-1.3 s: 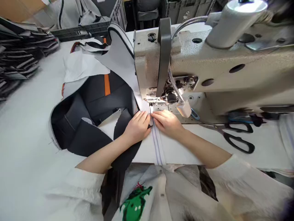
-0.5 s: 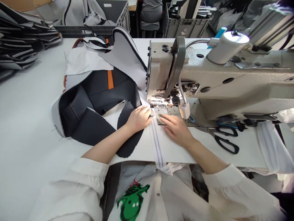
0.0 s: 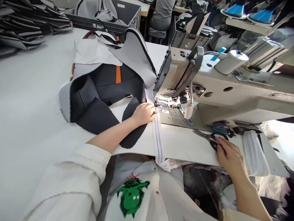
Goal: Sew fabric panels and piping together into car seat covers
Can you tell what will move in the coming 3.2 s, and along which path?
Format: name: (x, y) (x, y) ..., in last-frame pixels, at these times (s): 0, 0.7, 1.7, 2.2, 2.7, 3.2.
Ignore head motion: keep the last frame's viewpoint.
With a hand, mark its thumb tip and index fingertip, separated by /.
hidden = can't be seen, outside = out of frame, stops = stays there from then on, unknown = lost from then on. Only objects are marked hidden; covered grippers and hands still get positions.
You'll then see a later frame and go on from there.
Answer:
black and grey seat cover with orange stripe: (110, 91) (105, 97) (102, 92) (106, 92) (98, 114) hidden
large black-handled scissors: (211, 139) (188, 136) (160, 126) (205, 138) hidden hidden
white strip with purple lines: (158, 140) (151, 146) (157, 142) (169, 149) hidden hidden
left hand: (152, 113)/(152, 113) (142, 127)/(147, 125) (150, 110)/(150, 113) (143, 115)/(144, 108) (50, 108)/(45, 111) unknown
right hand: (219, 146)/(216, 137) (190, 141)/(185, 131) (161, 127)/(155, 119) (208, 142)/(205, 135) (146, 120)/(136, 114) (139, 125)/(131, 123)

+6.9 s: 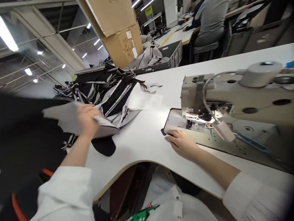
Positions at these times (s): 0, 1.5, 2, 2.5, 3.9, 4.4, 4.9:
quilted black and grey seat panel with white flap: (113, 110) hidden (117, 143) hidden (124, 130) (128, 134) (135, 137)
black side panel with grey section: hidden (153, 116) (148, 149) (138, 137) (163, 156) (166, 168) (171, 178)
right hand: (172, 141)/(166, 140) (172, 139)/(160, 132) (135, 187)/(126, 184) (145, 159)/(138, 155) (165, 159)/(160, 161) (170, 156)/(168, 150) (173, 166)/(172, 161)

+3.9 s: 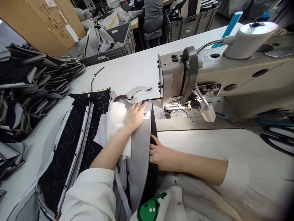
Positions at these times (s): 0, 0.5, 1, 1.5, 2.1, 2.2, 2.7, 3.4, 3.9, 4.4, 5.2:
quilted black and grey seat panel with white flap: (92, 150) (101, 155) (113, 155) (111, 152) (112, 151) (112, 152) (112, 153) (109, 156) (112, 154) (116, 154) (118, 147)
black side panel with grey section: (153, 157) (161, 169) (169, 179) (169, 177) (169, 178) (169, 178) (169, 178) (166, 184) (171, 188) (165, 181) (167, 191)
left hand: (142, 111)/(144, 101) (155, 118)/(156, 112) (167, 124)/(167, 118) (165, 122)/(166, 117) (165, 122)/(165, 116) (165, 121)/(165, 116) (165, 120)/(166, 115) (165, 121)/(166, 117) (168, 119)/(167, 118) (165, 140)/(165, 120) (168, 130)/(167, 116)
right hand: (156, 160)/(152, 164) (160, 154)/(156, 148) (167, 164)/(163, 159) (167, 162)/(163, 158) (166, 162)/(162, 157) (166, 162)/(162, 157) (167, 161)/(162, 155) (163, 187)/(160, 185) (169, 175)/(164, 172) (161, 200)/(155, 191) (170, 171)/(167, 168)

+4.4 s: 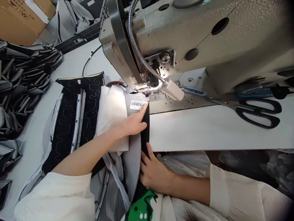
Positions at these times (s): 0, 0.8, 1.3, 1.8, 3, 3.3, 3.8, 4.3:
quilted black and grey seat panel with white flap: (90, 140) (93, 134) (90, 153) (88, 138) (91, 137) (92, 130) (96, 124) (96, 120)
black side panel with grey section: (144, 160) (143, 168) (144, 166) (128, 166) (137, 159) (139, 148) (139, 147) (127, 171)
left hand: (142, 123)/(145, 103) (146, 113)/(147, 99) (119, 143)/(117, 128) (83, 119)/(84, 113) (140, 135)/(143, 117) (142, 124)/(145, 108) (147, 117)/(147, 100) (151, 115)/(148, 100)
right hand: (138, 175)/(135, 168) (147, 150)/(146, 148) (148, 154)/(146, 150) (126, 183)/(125, 181) (128, 176)/(129, 176) (133, 170)/(130, 168) (132, 167)/(129, 167) (126, 160)/(124, 159)

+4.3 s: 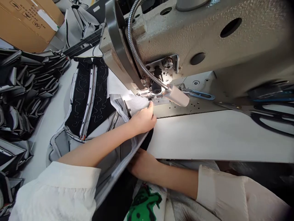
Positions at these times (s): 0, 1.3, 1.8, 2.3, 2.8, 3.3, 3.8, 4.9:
quilted black and grey seat panel with white flap: (97, 126) (99, 122) (98, 122) (99, 117) (96, 118) (96, 117) (96, 116) (99, 108)
black side panel with grey section: (129, 178) hidden (112, 186) (121, 172) (108, 176) (133, 155) (123, 165) (153, 151)
left hand: (153, 120)/(150, 104) (135, 126)/(144, 115) (139, 128)/(146, 113) (146, 119)/(148, 103) (140, 128)/(146, 113) (134, 134)/(144, 117) (133, 128)/(142, 114) (139, 120)/(149, 105)

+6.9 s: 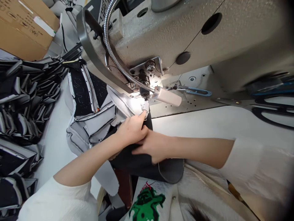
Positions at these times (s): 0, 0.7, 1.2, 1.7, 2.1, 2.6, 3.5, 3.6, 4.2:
black side panel with grey section: (145, 160) (134, 152) (133, 152) (133, 153) (133, 154) (133, 148) (136, 147) (137, 147) (129, 148)
left hand: (141, 124)/(145, 112) (142, 112)/(146, 102) (142, 113)/(145, 101) (143, 111)/(148, 105) (143, 110)/(149, 110) (145, 108)/(147, 103) (144, 112)/(145, 104) (143, 112)/(145, 103) (143, 118)/(144, 108)
right hand: (146, 156)/(133, 153) (140, 142)/(131, 139) (141, 141)/(131, 140) (142, 143)/(132, 140) (140, 141)/(132, 142) (146, 139)/(137, 138) (152, 105)/(147, 101) (151, 105)/(147, 101) (149, 142)/(144, 138)

